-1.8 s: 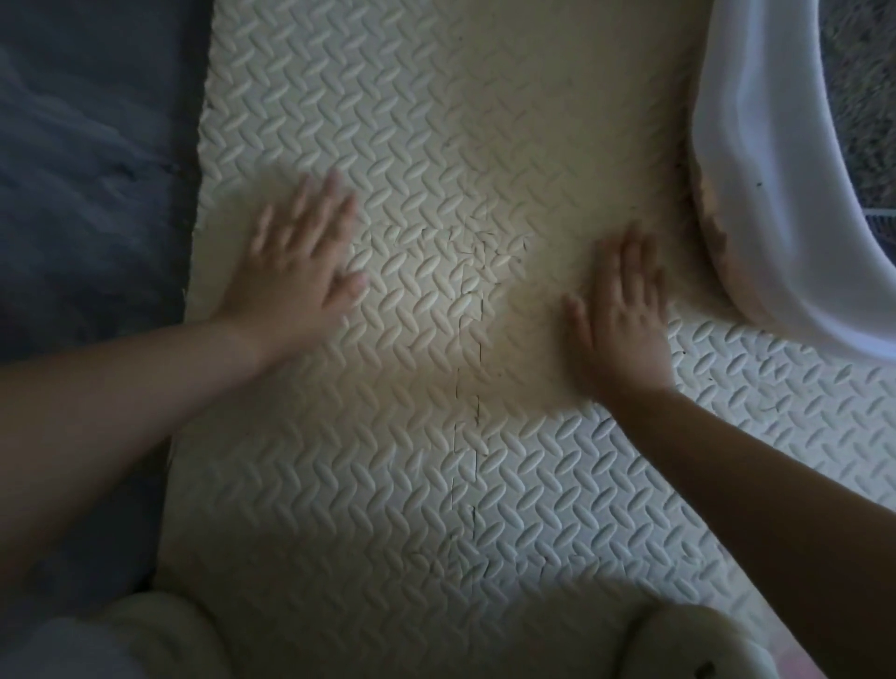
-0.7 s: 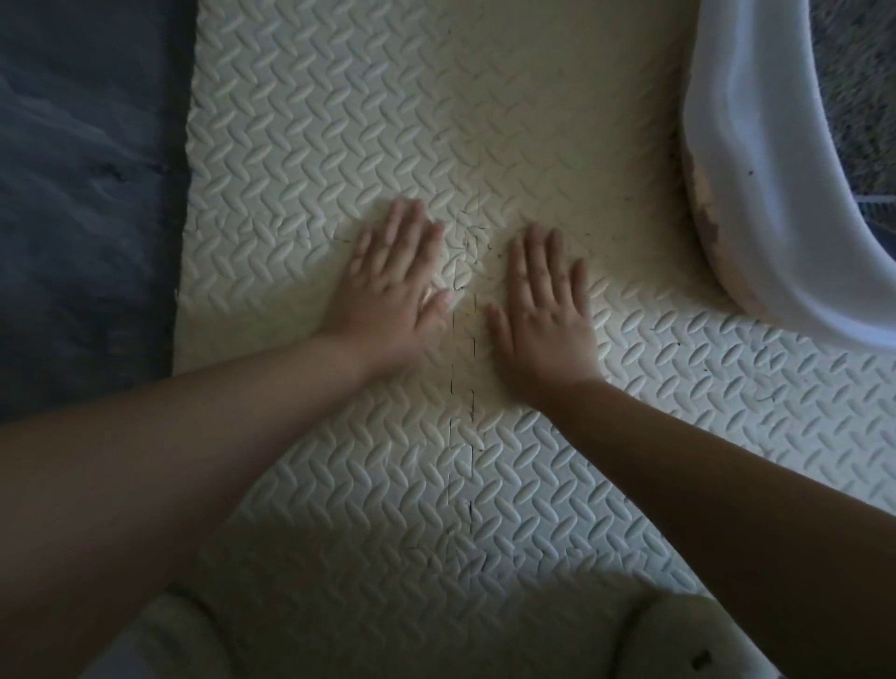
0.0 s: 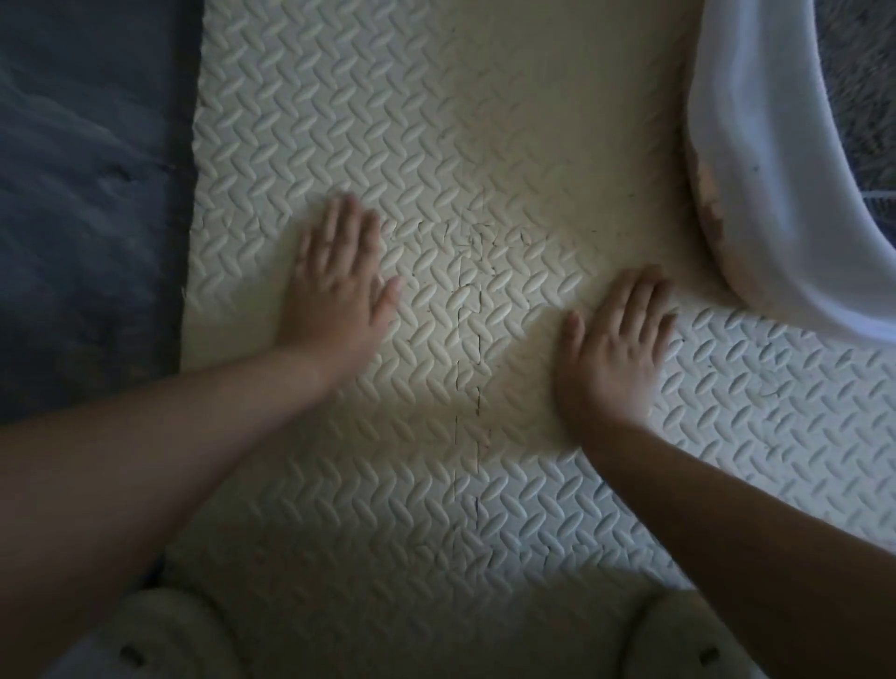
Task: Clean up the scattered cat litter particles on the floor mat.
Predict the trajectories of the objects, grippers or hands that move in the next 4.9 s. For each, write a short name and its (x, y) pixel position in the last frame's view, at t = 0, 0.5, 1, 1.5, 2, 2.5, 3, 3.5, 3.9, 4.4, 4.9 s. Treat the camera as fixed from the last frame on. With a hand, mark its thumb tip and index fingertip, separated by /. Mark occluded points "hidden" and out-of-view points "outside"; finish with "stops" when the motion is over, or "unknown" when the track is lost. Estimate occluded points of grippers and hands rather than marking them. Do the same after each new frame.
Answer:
small cat litter particles: hidden hidden (489, 267) (451, 254) (449, 232) (354, 266) (363, 265) (429, 253) (438, 250) (430, 254) (425, 283)
left hand: (396, 273)/(367, 207) (483, 309)/(473, 224) (341, 157)/(406, 162) (370, 180)/(441, 166) (378, 177)/(452, 158) (331, 209)/(409, 200) (340, 201)/(418, 191) (410, 188)/(492, 187) (413, 181)/(497, 178) (419, 186)/(500, 183) (407, 215)/(490, 211)
right hand: (582, 309)/(645, 277) (496, 297)/(517, 247) (491, 265)/(498, 256) (458, 252)/(462, 247) (452, 238)/(451, 227) (460, 277)/(467, 261) (449, 270)/(455, 269) (438, 249)/(437, 252) (447, 246)/(452, 264) (441, 251)/(438, 248) (538, 356)/(538, 318)

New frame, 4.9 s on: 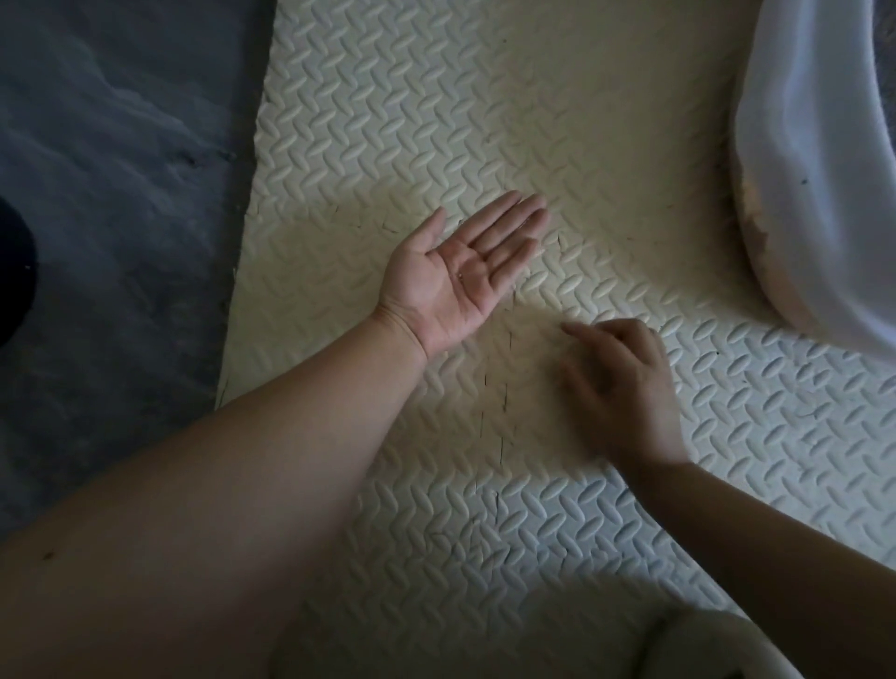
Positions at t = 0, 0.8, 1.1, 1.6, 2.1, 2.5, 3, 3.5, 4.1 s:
small cat litter particles: (462, 279) (392, 244) (412, 272) (434, 328) (464, 311) (504, 280) (368, 249) (378, 241) (387, 255)
left hand: (450, 212)/(530, 212) (378, 180)/(456, 176) (410, 210)/(484, 217) (450, 268)/(518, 291) (473, 252)/(538, 262) (506, 226)/(579, 231) (363, 194)/(433, 179) (372, 189)/(444, 179) (382, 196)/(451, 187)
right hand: (568, 357)/(570, 320) (479, 336)/(512, 276) (506, 332)/(511, 272) (504, 376)/(507, 354) (491, 320)/(503, 313) (517, 289)/(518, 265) (525, 337)/(593, 283) (512, 351)/(556, 292) (537, 366)/(532, 321)

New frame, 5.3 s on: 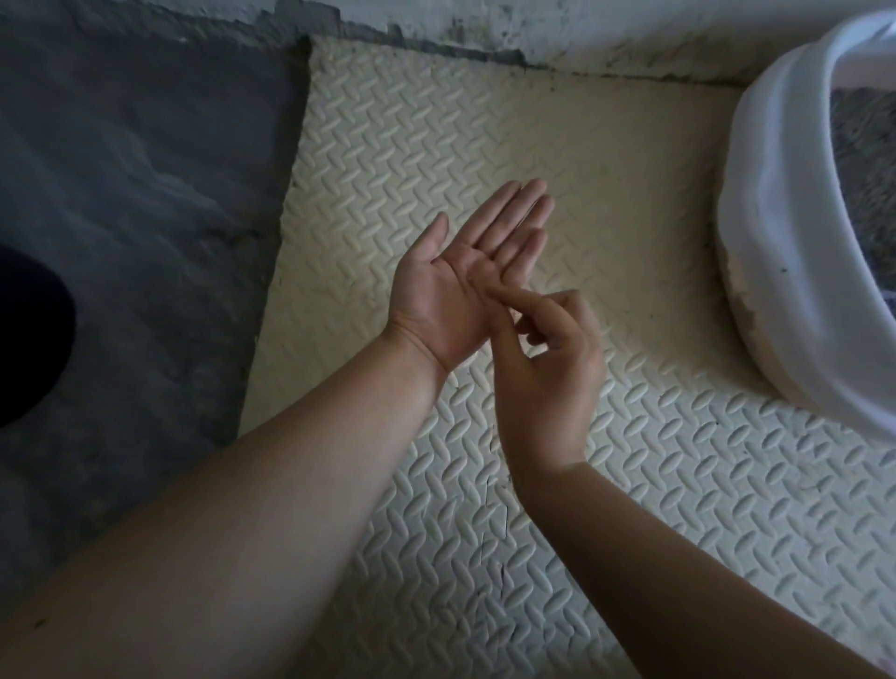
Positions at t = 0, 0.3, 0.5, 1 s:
small cat litter particles: (470, 279) (404, 134) outside hidden
left hand: (454, 218)/(531, 206) (388, 59)/(483, 27) outside unknown
right hand: (492, 304)/(492, 284) (508, 245)/(499, 230) (441, 298)/(412, 285) outside

